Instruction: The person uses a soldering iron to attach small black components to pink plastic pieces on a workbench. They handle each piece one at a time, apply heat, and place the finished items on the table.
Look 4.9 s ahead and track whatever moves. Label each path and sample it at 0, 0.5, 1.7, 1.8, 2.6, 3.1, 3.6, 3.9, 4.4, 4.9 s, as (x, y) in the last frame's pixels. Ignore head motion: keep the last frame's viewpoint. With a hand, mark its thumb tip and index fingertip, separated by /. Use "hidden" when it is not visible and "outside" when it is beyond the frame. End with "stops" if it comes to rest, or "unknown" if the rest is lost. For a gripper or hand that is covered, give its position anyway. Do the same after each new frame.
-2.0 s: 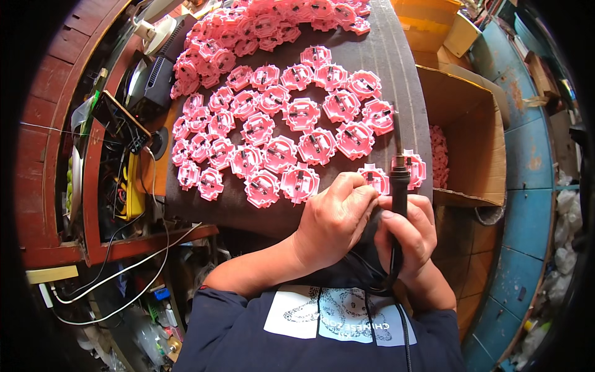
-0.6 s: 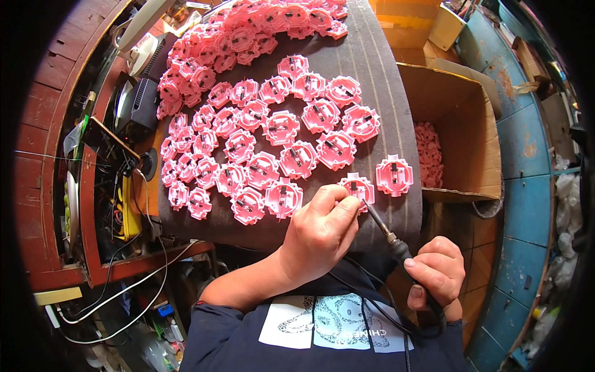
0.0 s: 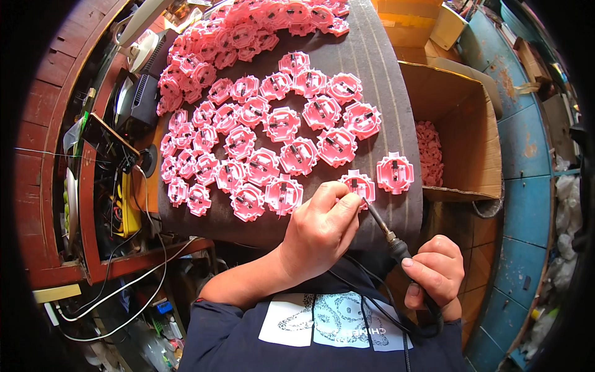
soldering iron: (399, 248) (402, 247) (408, 174) (400, 170) (395, 150) (428, 153) (396, 163) (402, 159) (415, 166) (399, 178)
pink plastic piece: (357, 188) (356, 188) (357, 189) (357, 189) (361, 186) (417, 145) hidden hidden hidden hidden
pink plastic piece: (337, 146) (337, 146) (337, 146) (337, 146) (340, 145) (357, 185) (364, 190) stops
left hand: (353, 212)/(359, 200) (354, 212)/(359, 197) (356, 212)/(361, 197) (355, 212)/(360, 198) (335, 171)/(333, 159) (344, 210)/(351, 191) (350, 218)/(361, 194) (362, 215)/(371, 197) (361, 208)/(370, 196) (358, 212)/(368, 199)
right hand: (406, 279)/(402, 262) (404, 284)/(407, 261) (374, 217)/(384, 199) (369, 217)/(377, 195) (364, 207)/(375, 171) (387, 203)/(406, 181) (376, 210)/(380, 195) (373, 209)/(385, 188) (375, 213)/(391, 195) (371, 221)/(379, 211)

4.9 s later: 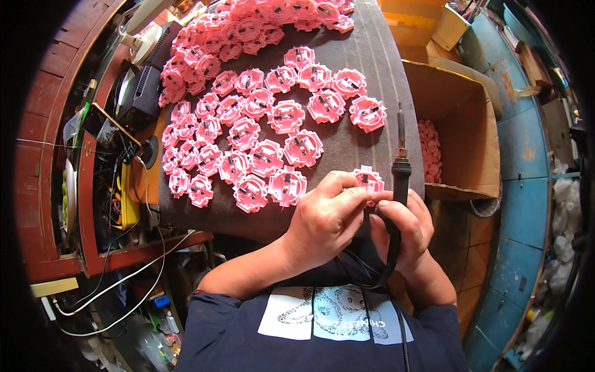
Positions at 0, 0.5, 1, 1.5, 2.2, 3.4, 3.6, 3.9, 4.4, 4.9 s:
soldering iron: (401, 172) (414, 228) (405, 244) (405, 244) (397, 173) (411, 156) (427, 151) (437, 147) (391, 158) (393, 157)
pink plastic piece: (367, 183) (365, 186) (365, 184) (363, 185) (363, 184) (374, 182) (386, 173) (395, 167) (403, 160) (403, 160)
pink plastic piece: (368, 113) (368, 113) (368, 113) (368, 113) (368, 113) (368, 113) (368, 113) (356, 155) (352, 172) (358, 180)
left hand: (360, 206)/(370, 192) (356, 206)/(369, 194) (357, 205)/(368, 193) (356, 206)/(367, 193) (348, 206)/(362, 193) (354, 156)/(367, 135) (359, 130)/(363, 119) (358, 173)/(355, 165) (343, 207)/(353, 170) (355, 207)/(364, 187)
right hand: (372, 214)/(382, 203) (409, 265)/(421, 238) (410, 261)/(414, 252) (410, 262)/(414, 251) (367, 219)/(380, 191) (370, 202)/(393, 172) (383, 194)/(407, 162) (393, 183)/(418, 151) (357, 202)/(370, 186) (364, 203)/(375, 180)

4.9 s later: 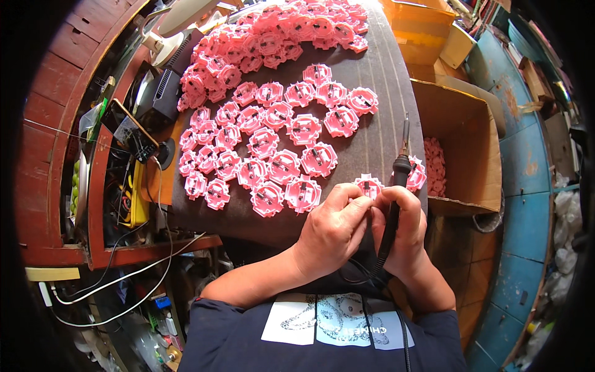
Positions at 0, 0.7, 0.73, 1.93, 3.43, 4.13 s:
soldering iron: (401, 169) (412, 186) (407, 186) (406, 245) (421, 224) (401, 168)
right hand: (373, 211)/(384, 190) (378, 217)/(390, 207) (377, 217)/(388, 207) (408, 263)/(410, 253) (410, 253)/(425, 233) (369, 218)/(379, 183)

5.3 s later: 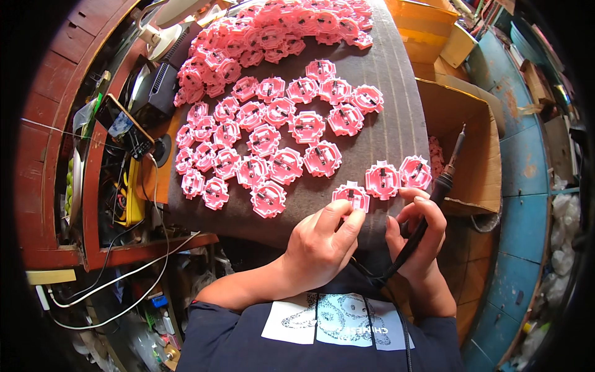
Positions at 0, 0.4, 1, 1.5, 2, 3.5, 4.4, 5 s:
soldering iron: (443, 185) (450, 196) (423, 226) (412, 232) (421, 231) (431, 228) (428, 220) (391, 197)
left hand: (354, 231)/(366, 212) (380, 198)/(386, 187) (375, 196)/(383, 185) stops
right hand: (388, 219)/(416, 198) (416, 255)/(446, 211) (414, 257)/(430, 235) (407, 258)/(419, 240) (415, 257)/(427, 239) (421, 258)/(438, 238) (407, 256)/(418, 236) (359, 233)/(375, 220)

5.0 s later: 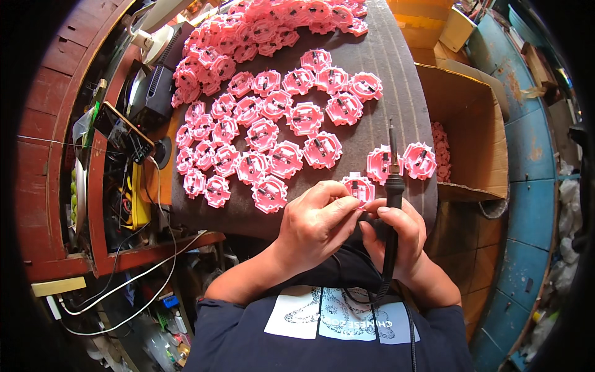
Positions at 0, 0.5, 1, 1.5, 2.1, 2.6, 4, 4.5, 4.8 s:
soldering iron: (394, 187) (390, 174) (386, 171) (387, 190) (401, 204) (397, 242) (401, 242) (403, 214) (397, 206)
right hand: (363, 225)/(378, 211) (361, 211)/(373, 195) (365, 206)/(373, 190) (367, 216)/(373, 210) (381, 253)/(393, 215) (400, 271)/(400, 250) (400, 271)/(399, 252) (392, 237)/(397, 225) (384, 240)/(385, 227)

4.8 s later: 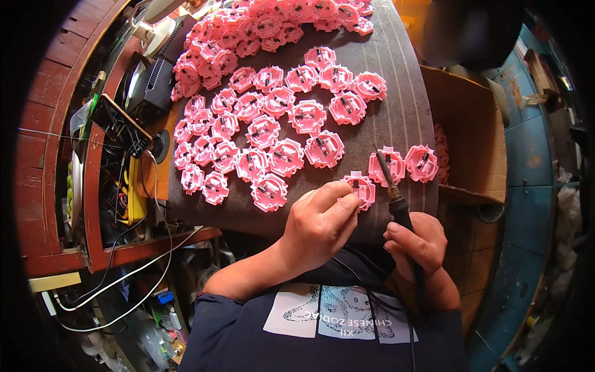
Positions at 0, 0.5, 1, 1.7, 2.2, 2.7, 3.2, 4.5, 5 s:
soldering iron: (399, 208) (377, 171) (370, 160) (362, 179) (370, 165) (369, 164) (369, 181) (388, 239) (396, 234)
pink plastic piece: (358, 191) (358, 188) (357, 190) (381, 168) stops
pink plastic piece: (324, 150) (324, 150) (326, 149) (347, 184) stops
left hand: (353, 211)/(357, 200) (356, 211)/(360, 195) (327, 179)/(329, 166) (341, 214)/(348, 196) (348, 210)/(355, 191) (349, 207)/(355, 190) (349, 207)/(353, 191) stops
right hand: (384, 242)/(386, 229) (362, 218)/(362, 190) (363, 209)/(358, 179) (357, 217)/(345, 200) (359, 211)/(356, 187) (361, 206)/(354, 182) (358, 223)/(354, 203) (393, 267)/(386, 247) (398, 267)/(398, 242)

